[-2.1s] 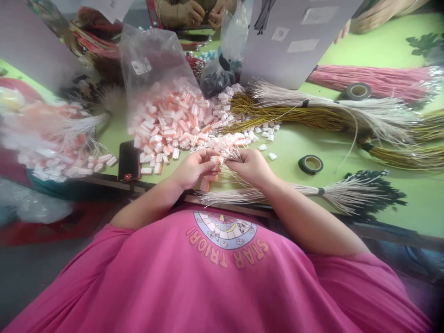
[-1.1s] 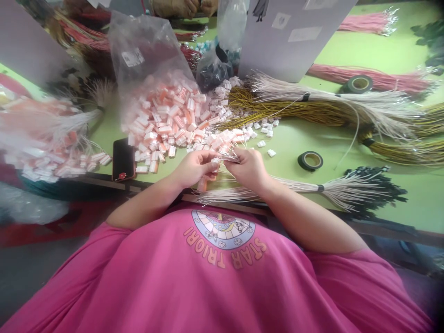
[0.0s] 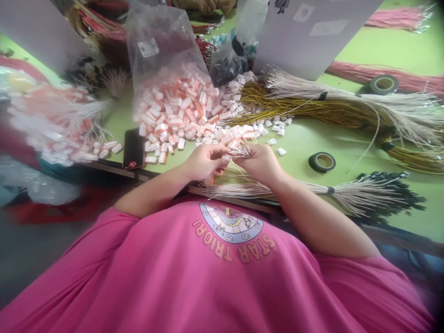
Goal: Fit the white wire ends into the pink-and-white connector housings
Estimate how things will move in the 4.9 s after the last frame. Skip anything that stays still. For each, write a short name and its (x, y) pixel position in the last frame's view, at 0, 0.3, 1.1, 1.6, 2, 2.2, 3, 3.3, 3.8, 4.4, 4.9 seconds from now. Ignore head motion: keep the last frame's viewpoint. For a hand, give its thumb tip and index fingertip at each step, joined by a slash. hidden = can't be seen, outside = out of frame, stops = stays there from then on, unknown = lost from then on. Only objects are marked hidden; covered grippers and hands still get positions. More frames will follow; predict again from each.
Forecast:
pink-and-white connector housing: hidden hidden hidden hidden hidden hidden hidden hidden (196, 128) (218, 148) (224, 151)
left hand: (231, 163)/(231, 161) (195, 148)/(197, 143) (224, 158)/(224, 150) (226, 156)/(226, 150) (231, 163)/(231, 160) (232, 160)/(231, 155) (216, 157)/(221, 150) (190, 134)/(200, 126) (193, 140)/(199, 137) (219, 154)/(219, 145) (228, 155)/(226, 147)

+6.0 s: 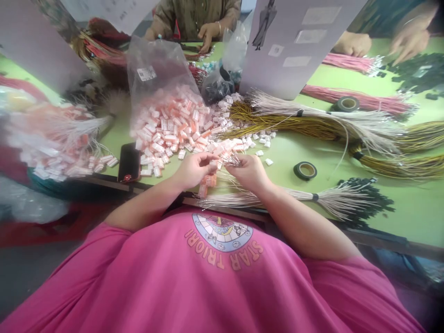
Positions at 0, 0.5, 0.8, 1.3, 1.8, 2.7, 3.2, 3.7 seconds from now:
pink-and-white connector housing: hidden hidden hidden hidden hidden (197, 162) (215, 167) (215, 169)
left hand: (217, 167)/(219, 160) (219, 168)/(221, 161) (219, 168)/(222, 162) (219, 171)/(222, 165) (219, 174)/(222, 168) (197, 161)/(203, 161) (219, 171)/(219, 163) (219, 172)/(220, 164)

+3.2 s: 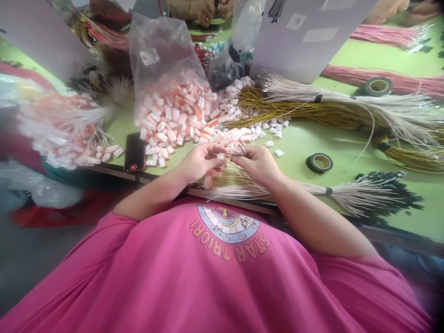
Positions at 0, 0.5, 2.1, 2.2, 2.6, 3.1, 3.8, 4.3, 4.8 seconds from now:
pink-and-white connector housing: hidden hidden (193, 131) (196, 131) (217, 152) (225, 156) (224, 158) (223, 158) hidden
left hand: (225, 161)/(225, 153) (225, 162)/(227, 154) (196, 135)/(197, 132) (195, 137)/(197, 132) (216, 152)/(219, 146) (228, 159)/(230, 157) (229, 160)/(228, 161) (226, 160)/(227, 159) (170, 143)/(177, 143)
right hand: (232, 157)/(237, 165) (234, 158)/(242, 164) (236, 150)/(237, 155) (236, 150)/(238, 157) (234, 155)/(245, 163) (236, 158)/(242, 165) (232, 158)/(237, 166) (231, 158)/(235, 165) (235, 153)/(237, 160)

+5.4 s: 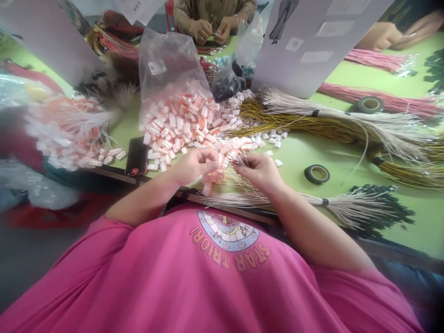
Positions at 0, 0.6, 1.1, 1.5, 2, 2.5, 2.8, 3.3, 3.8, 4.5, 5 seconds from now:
pink-and-white connector housing: (212, 165) (221, 164) (225, 165) hidden hidden hidden hidden hidden hidden hidden hidden
pink-and-white connector housing: hidden hidden hidden hidden (184, 143) (218, 161) (221, 164) (223, 161) (225, 161) (227, 161) hidden
left hand: (220, 166)/(217, 166) (228, 168)/(224, 161) (231, 172)/(230, 168) (204, 159)/(205, 149) (191, 148)/(191, 143) (224, 165)/(225, 160) (227, 167)/(225, 157) (230, 166)/(227, 157) (229, 162)/(229, 159) (229, 161)/(229, 161) (228, 165)/(230, 158)

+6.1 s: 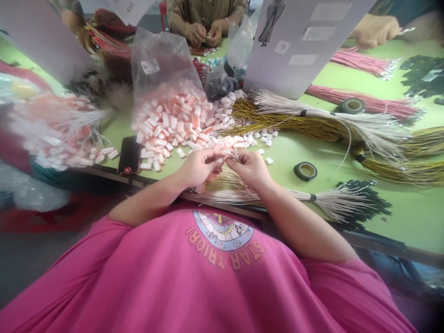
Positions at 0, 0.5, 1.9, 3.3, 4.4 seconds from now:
left hand: (224, 164)/(227, 158) (215, 165)/(219, 160) (225, 162)/(224, 156) (224, 164)/(224, 160) (181, 145)/(182, 141)

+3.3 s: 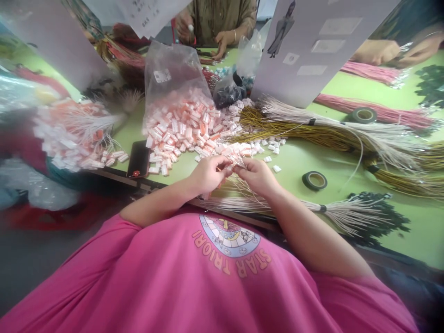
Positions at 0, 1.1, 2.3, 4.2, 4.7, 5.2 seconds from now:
pink-and-white connector housing: hidden (189, 146) (226, 169) (220, 167) hidden hidden
pink-and-white connector housing: hidden hidden hidden hidden (190, 151) (220, 169)
left hand: (232, 171)/(232, 167) (190, 150)/(190, 146) (229, 171)/(230, 167) (216, 170)/(221, 161) (192, 155)/(197, 150) (227, 175)/(226, 164)
right hand: (233, 168)/(240, 176) (241, 167)/(244, 171) (238, 169)/(241, 176) (234, 169)/(234, 169) (238, 168)/(237, 168) (235, 169)/(238, 174)

